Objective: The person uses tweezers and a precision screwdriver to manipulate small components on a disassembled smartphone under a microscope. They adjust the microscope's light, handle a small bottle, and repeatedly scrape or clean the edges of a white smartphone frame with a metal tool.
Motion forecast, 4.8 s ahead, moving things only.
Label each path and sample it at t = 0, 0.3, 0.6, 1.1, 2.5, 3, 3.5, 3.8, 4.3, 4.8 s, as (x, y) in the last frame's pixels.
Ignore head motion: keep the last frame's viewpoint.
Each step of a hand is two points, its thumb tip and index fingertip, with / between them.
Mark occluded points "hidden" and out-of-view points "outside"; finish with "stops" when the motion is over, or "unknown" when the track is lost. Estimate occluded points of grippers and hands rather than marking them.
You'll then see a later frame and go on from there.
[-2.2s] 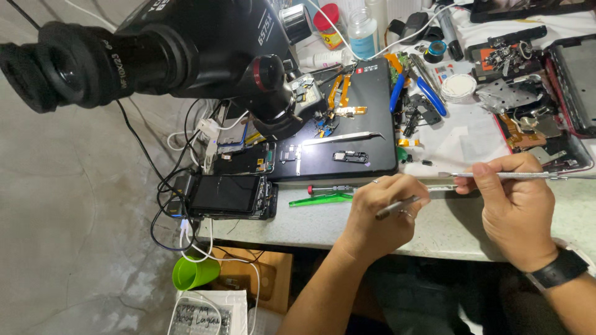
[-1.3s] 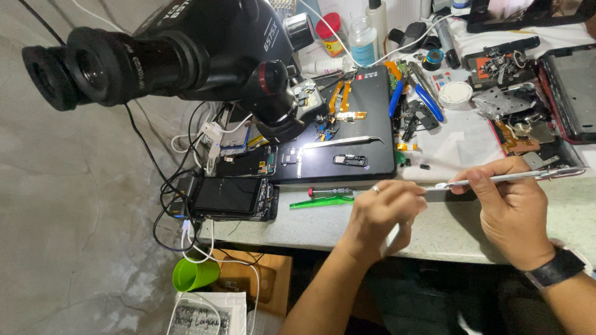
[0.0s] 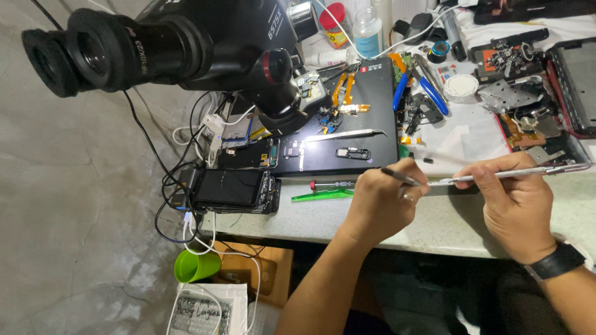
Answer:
white smartphone: (434, 184) (434, 181) (438, 183) (430, 184) (411, 184) (412, 184) (413, 185) (415, 185) (416, 187) (419, 189)
double-ended silver metal pry tool: (514, 173) (521, 172) (521, 177) (491, 186) (483, 186) (484, 187) (485, 191) stops
metal-handled precision knife: (402, 177) (388, 238) (397, 242) (384, 232) (374, 238) (372, 237) (376, 238) (381, 243) (386, 246) (384, 207)
left hand: (424, 189)/(419, 183) (418, 202)/(419, 200) (416, 209)/(417, 206) (414, 207)/(412, 205) (400, 206)/(387, 207) (400, 206)/(388, 206) (406, 207)/(396, 208) (410, 208)/(399, 211) (410, 207)/(402, 211) (407, 201)/(400, 200)
right hand: (478, 172)/(483, 175) (483, 169)/(489, 171) (486, 169)/(487, 168) (460, 180)/(462, 176) (450, 184)/(455, 180) (450, 184)/(456, 182) (449, 186)/(457, 185) (450, 185)/(459, 185) (450, 187)/(461, 188) (450, 190)/(460, 190)

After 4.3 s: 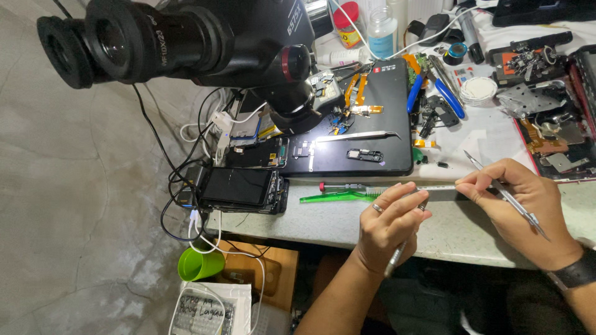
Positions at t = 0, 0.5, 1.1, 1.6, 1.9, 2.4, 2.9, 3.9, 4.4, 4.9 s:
white smartphone: (432, 188) (435, 190) (444, 186) (446, 187) (449, 189) (457, 186) (452, 186) (445, 186) stops
metal-handled precision knife: (401, 248) (399, 208) (423, 243) (430, 247) (429, 245) (419, 178) (416, 231) (420, 242) (407, 172) (415, 218)
left hand: (427, 209)/(418, 212) (423, 202)/(417, 201) (447, 214)/(441, 212) (454, 216)/(442, 217) (451, 211)/(447, 212) (453, 184)/(438, 181) (443, 208)/(436, 207) (438, 207)/(439, 207) (439, 180)/(425, 176) (443, 212)/(434, 212)

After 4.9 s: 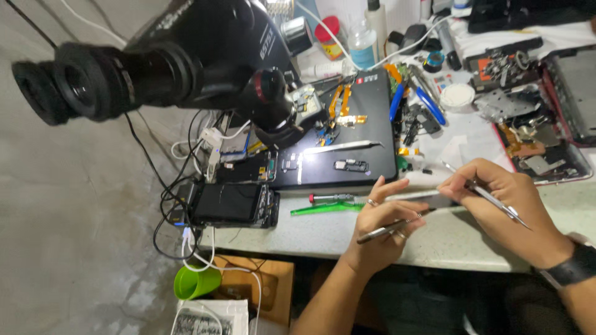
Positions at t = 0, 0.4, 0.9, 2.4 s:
white smartphone: (421, 198) (442, 198) (441, 200) (460, 173)
double-ended silver metal pry tool: (487, 195) (535, 173) (531, 181) (538, 138)
metal-handled precision knife: (393, 227) (370, 201) (381, 203) (385, 200)
left hand: (419, 220)/(411, 220) (405, 204)/(391, 198) stops
right hand: (448, 189)/(450, 189) (484, 178)/(494, 165) (485, 188)/(498, 175) (494, 148)/(503, 127)

